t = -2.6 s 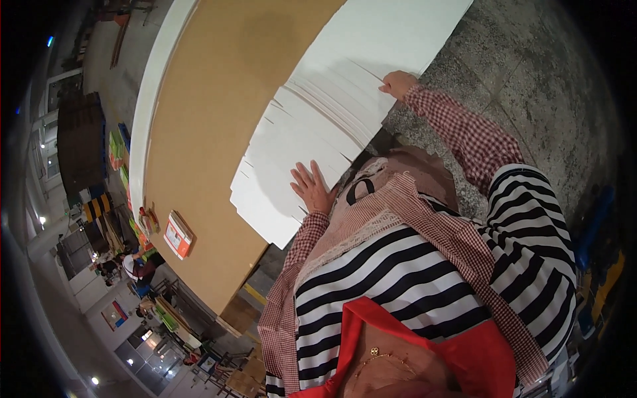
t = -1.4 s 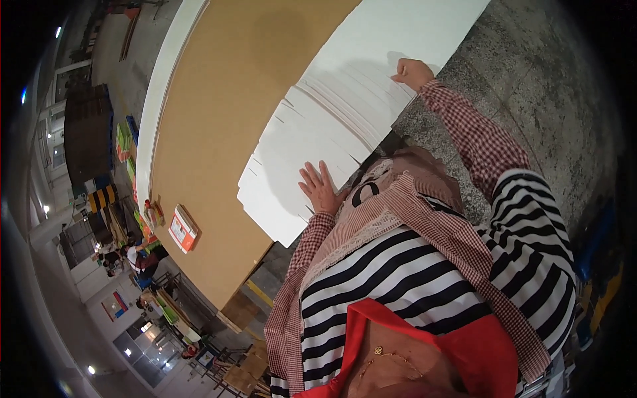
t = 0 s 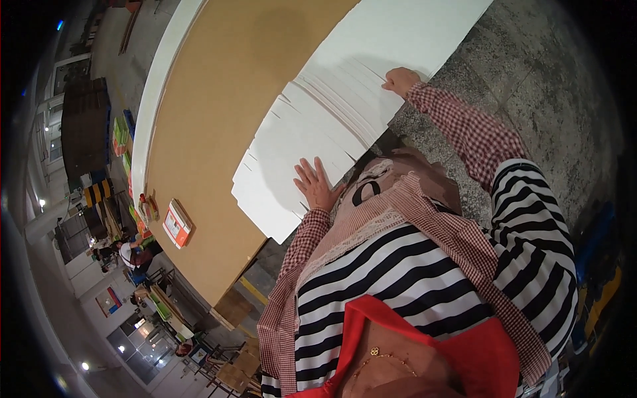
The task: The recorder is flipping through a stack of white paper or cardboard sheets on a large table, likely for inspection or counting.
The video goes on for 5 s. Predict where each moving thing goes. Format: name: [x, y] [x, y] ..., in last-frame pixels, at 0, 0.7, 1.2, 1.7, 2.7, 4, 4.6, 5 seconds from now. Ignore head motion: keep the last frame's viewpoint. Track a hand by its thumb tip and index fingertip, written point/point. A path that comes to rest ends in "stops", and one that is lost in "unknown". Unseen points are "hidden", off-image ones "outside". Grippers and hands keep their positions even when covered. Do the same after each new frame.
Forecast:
right hand: [384, 87]/[391, 84] [375, 92]/[389, 92] [382, 92]/[393, 88] [394, 94]/[398, 89] [380, 95]/[390, 92] [381, 96]/[389, 95] [386, 102]/[394, 100] [375, 92]/[387, 97]

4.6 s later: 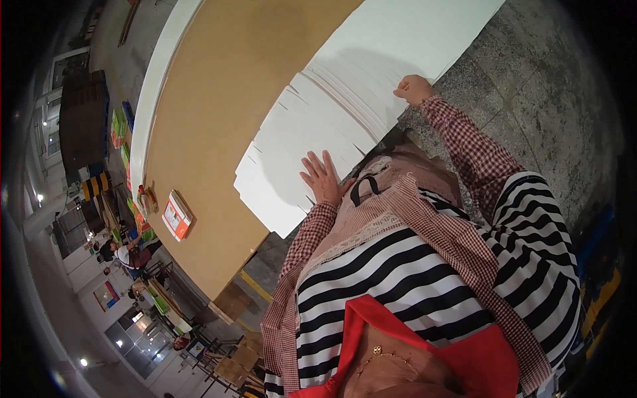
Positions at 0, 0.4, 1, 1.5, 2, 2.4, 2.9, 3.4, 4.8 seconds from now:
stack of white die-cut cardboard sheets: [340, 99] [343, 96] [347, 100] [347, 103] [346, 99] [345, 103] [346, 104] [345, 98] [359, 99]
right hand: [394, 96]/[402, 94] [384, 86]/[396, 91] [384, 92]/[393, 89] [392, 86]/[398, 86] [381, 105]/[393, 98] [386, 104]/[398, 99] [393, 96]/[403, 92] [377, 111]/[399, 108] [415, 126]/[403, 130]

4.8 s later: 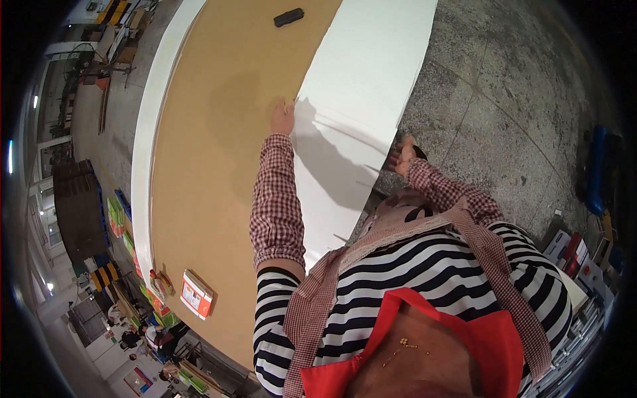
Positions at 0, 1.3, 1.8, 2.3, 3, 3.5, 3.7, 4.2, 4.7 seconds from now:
stack of white die-cut cardboard sheets: [348, 129] [356, 113] [349, 126] [349, 126] [333, 148] [336, 149] [335, 146] [333, 144] [326, 143]
left hand: [290, 101]/[283, 99] [299, 77]/[301, 81] [274, 88]/[254, 89] [348, 232]/[313, 234] [350, 238]/[326, 220] [357, 249]/[326, 228] [359, 243]/[328, 220] [348, 221]/[326, 196] [346, 222]/[325, 198]
right hand: [408, 136]/[398, 146] [427, 84]/[412, 99] [447, 77]/[445, 87] [414, 102]/[410, 97] [388, 126]/[391, 113] [393, 139]/[392, 126] [397, 136]/[398, 126] [388, 134]/[392, 124] [376, 132]/[385, 124]

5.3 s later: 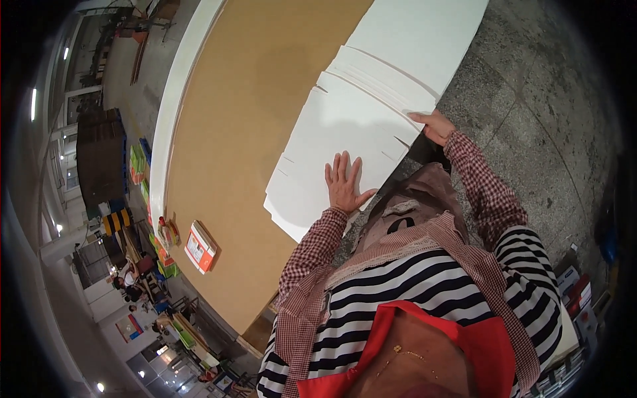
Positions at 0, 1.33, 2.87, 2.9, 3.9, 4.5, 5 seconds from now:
stack of white die-cut cardboard sheets: [365, 107] [360, 115] [350, 129] [352, 130] [345, 136] [343, 137] [350, 135]
left hand: [376, 191]/[358, 159] [366, 200]/[347, 170] [355, 213]/[337, 184] [355, 213]/[337, 184] [353, 215]/[335, 188] [350, 218]/[333, 191] [349, 219]/[333, 192]
right hand: [410, 114]/[406, 102] [405, 108]/[405, 99] [396, 119]/[401, 106] [400, 112]/[404, 102] [388, 141]/[384, 118] [388, 138]/[386, 119] [399, 122]/[400, 105]

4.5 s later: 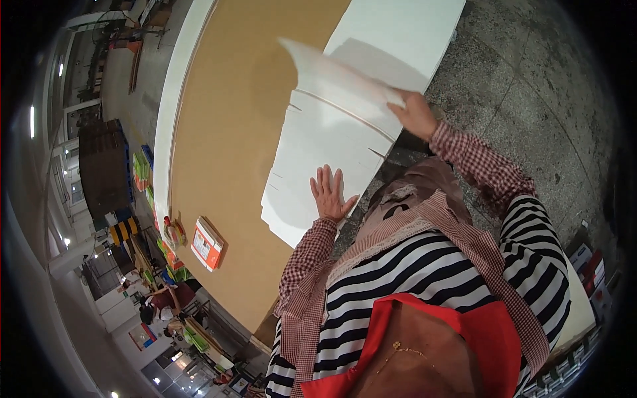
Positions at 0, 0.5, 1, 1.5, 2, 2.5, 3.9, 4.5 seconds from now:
stack of white die-cut cardboard sheets: [344, 117] [350, 115] [348, 118] [345, 122] [338, 126] [357, 109] [363, 103] [359, 106]
right hand: [389, 107]/[385, 89] [399, 93]/[399, 77] [395, 90]/[392, 78] [390, 103]/[387, 86] [382, 135]/[356, 115] [406, 55]/[410, 61] [418, 66]/[428, 69] [412, 65]/[422, 65]

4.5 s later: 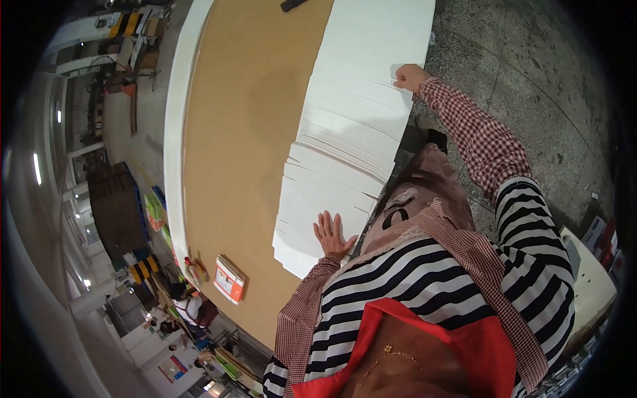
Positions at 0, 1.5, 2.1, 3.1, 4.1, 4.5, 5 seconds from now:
right hand: [395, 85]/[404, 83] [403, 76]/[408, 77] [391, 89]/[402, 85] [398, 96]/[398, 90] [384, 106]/[387, 99] [386, 112]/[382, 109] [381, 121]/[382, 106]

